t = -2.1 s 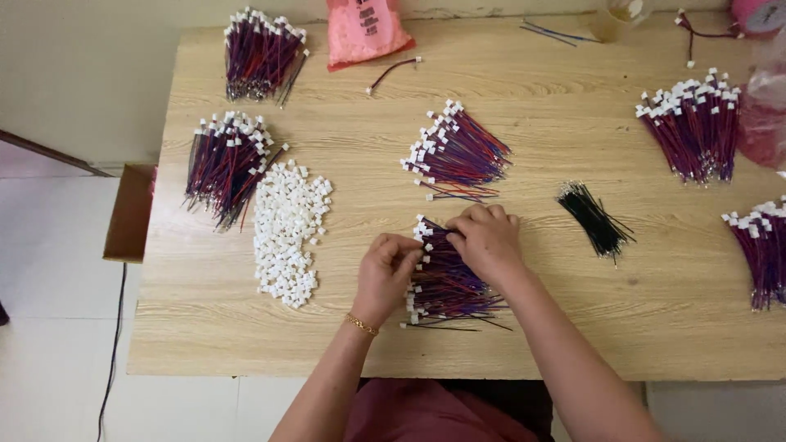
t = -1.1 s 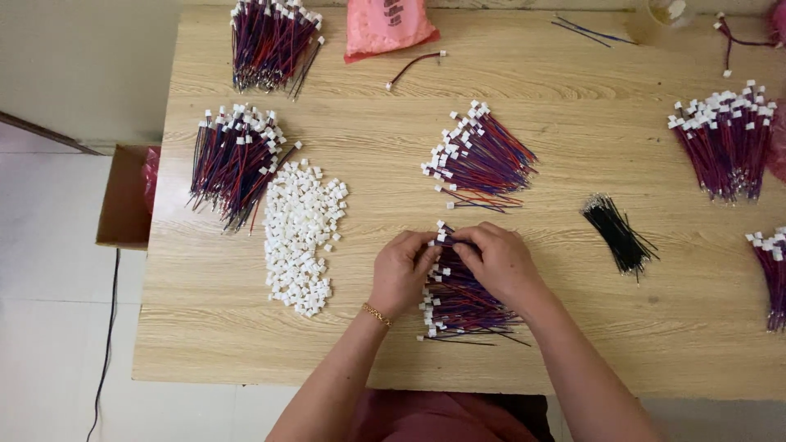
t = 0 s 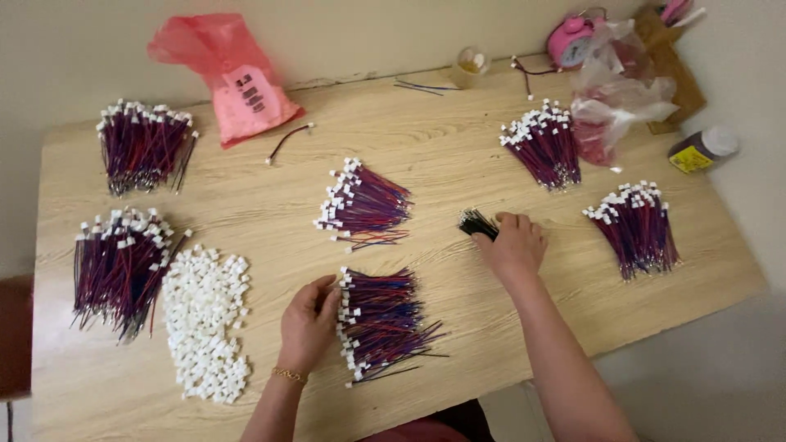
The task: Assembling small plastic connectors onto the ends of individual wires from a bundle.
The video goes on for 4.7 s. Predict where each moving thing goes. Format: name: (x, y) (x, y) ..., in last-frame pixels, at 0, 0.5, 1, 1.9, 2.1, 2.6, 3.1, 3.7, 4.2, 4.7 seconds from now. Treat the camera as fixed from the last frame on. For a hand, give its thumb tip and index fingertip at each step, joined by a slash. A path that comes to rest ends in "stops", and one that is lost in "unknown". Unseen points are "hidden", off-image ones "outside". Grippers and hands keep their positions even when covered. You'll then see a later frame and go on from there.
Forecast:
small bunch of black wires: hidden hidden (480, 233) (504, 218) (452, 274) (443, 276) (432, 258) (417, 264) (399, 282) (402, 287)
red and blue wires with white connector: (372, 244) (372, 244) (372, 244) (372, 244) (372, 244) (372, 244) (371, 248) (368, 260) (377, 285) (379, 291)
left hand: (338, 293)/(334, 278) (330, 295)/(329, 284) (330, 298)/(331, 287) (369, 266)/(369, 243) (418, 258)/(420, 228) (344, 273)/(342, 263) (352, 257)/(347, 251) (352, 272)/(352, 255) (357, 290)/(361, 273) (362, 293)/(364, 275)
right hand: (475, 233)/(500, 217) (490, 232)/(495, 234) (485, 240)/(489, 238) (518, 226)/(503, 220) (469, 286)/(450, 274) (442, 283)/(436, 291) (424, 261)/(426, 281) (397, 279)/(398, 270) (388, 286)/(388, 277) (385, 294)/(392, 283)

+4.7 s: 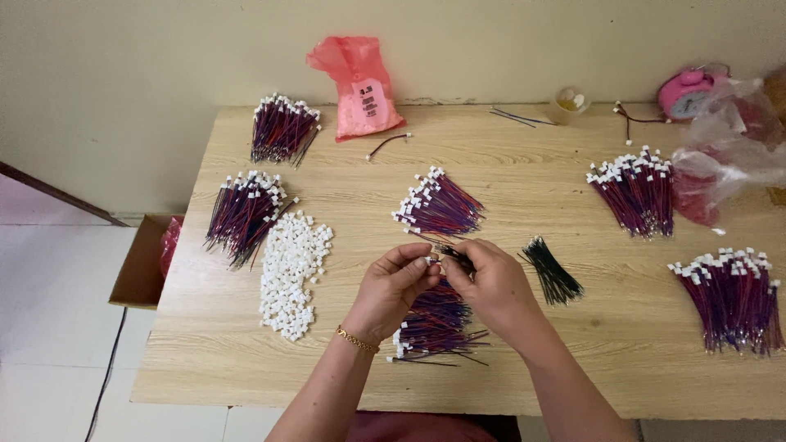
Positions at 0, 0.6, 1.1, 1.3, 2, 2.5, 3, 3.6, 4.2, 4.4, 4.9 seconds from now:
small bunch of black wires: (459, 259) (451, 259) (450, 265) (467, 242) (466, 242) (464, 250) (463, 257) (459, 261) (457, 261) (449, 268) (450, 258)
red and blue wires with white connector: (432, 237) (432, 237) (432, 237) (432, 237) (428, 240) (437, 250) (440, 263) (440, 266) (442, 265) (436, 272) (434, 266)
left hand: (423, 261)/(428, 248) (426, 263)/(431, 253) (428, 270)/(431, 265) (417, 266)/(420, 257) (409, 236)/(410, 233) (427, 248)/(431, 239) (431, 260)/(433, 254) (423, 256)/(432, 251) (431, 260)/(437, 257) (430, 268)/(435, 265) (422, 260)/(429, 256)
right hand: (443, 260)/(451, 255) (440, 262)/(451, 254) (437, 266)/(445, 264) (463, 249)/(455, 259) (456, 244)/(455, 254) (449, 251)/(448, 245) (445, 263)/(446, 257) (443, 264)/(451, 258) (441, 265)/(452, 259) (438, 270)/(444, 267) (440, 263)/(445, 266)

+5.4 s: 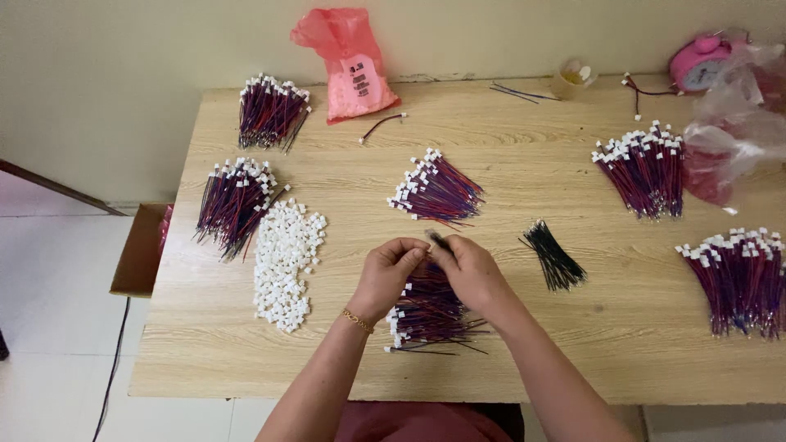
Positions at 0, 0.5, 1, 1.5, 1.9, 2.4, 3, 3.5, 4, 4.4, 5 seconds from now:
small bunch of black wires: (441, 243) (467, 216) (460, 225) (466, 229) (461, 235) (459, 237) (461, 246) (458, 247) (447, 247) (482, 214) (461, 227)
red and blue wires with white connector: hidden (434, 219) (432, 215) (433, 218) (439, 240) (438, 249) (436, 251) (437, 251) (433, 252) (431, 244) (431, 244)
left hand: (423, 250)/(429, 246) (415, 225)/(409, 214) (416, 222)/(412, 219) (420, 228)/(427, 218) (433, 238)/(436, 229) (428, 243)/(431, 238) (419, 246)/(427, 235) (423, 248)/(429, 237) (424, 251)/(429, 244) (401, 236)/(400, 228) (409, 222)/(406, 216)
right hand: (429, 250)/(438, 258) (464, 220)/(462, 225) (453, 229)/(452, 231) (447, 230)/(448, 223) (446, 241)/(443, 245) (447, 239)/(441, 249) (439, 250)/(446, 251) (437, 251)/(450, 248) (433, 252)/(440, 257) (478, 215)/(473, 225) (456, 232)/(454, 233)

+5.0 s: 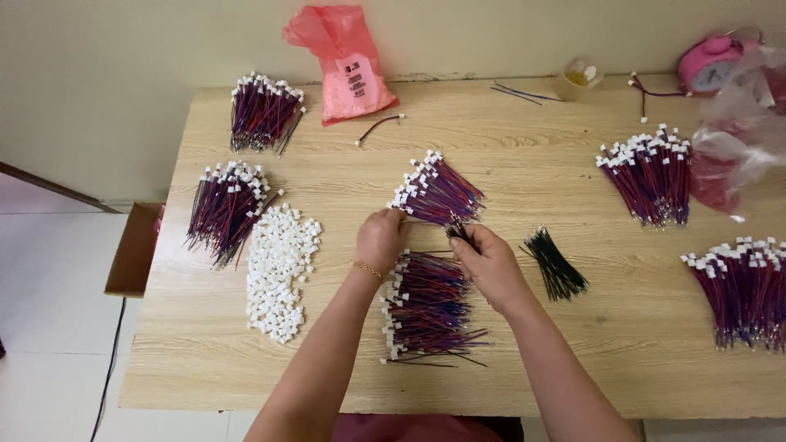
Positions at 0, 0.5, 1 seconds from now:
small bunch of black wires: (461, 236) (456, 247) (463, 256)
red and blue wires with white connector: (427, 221) (430, 253) (436, 279)
left hand: (408, 227)/(404, 220) (423, 245)/(425, 233) (427, 254)/(430, 251)
right hand: (456, 241)/(453, 242) (441, 251)/(443, 245) (444, 258)/(436, 248)

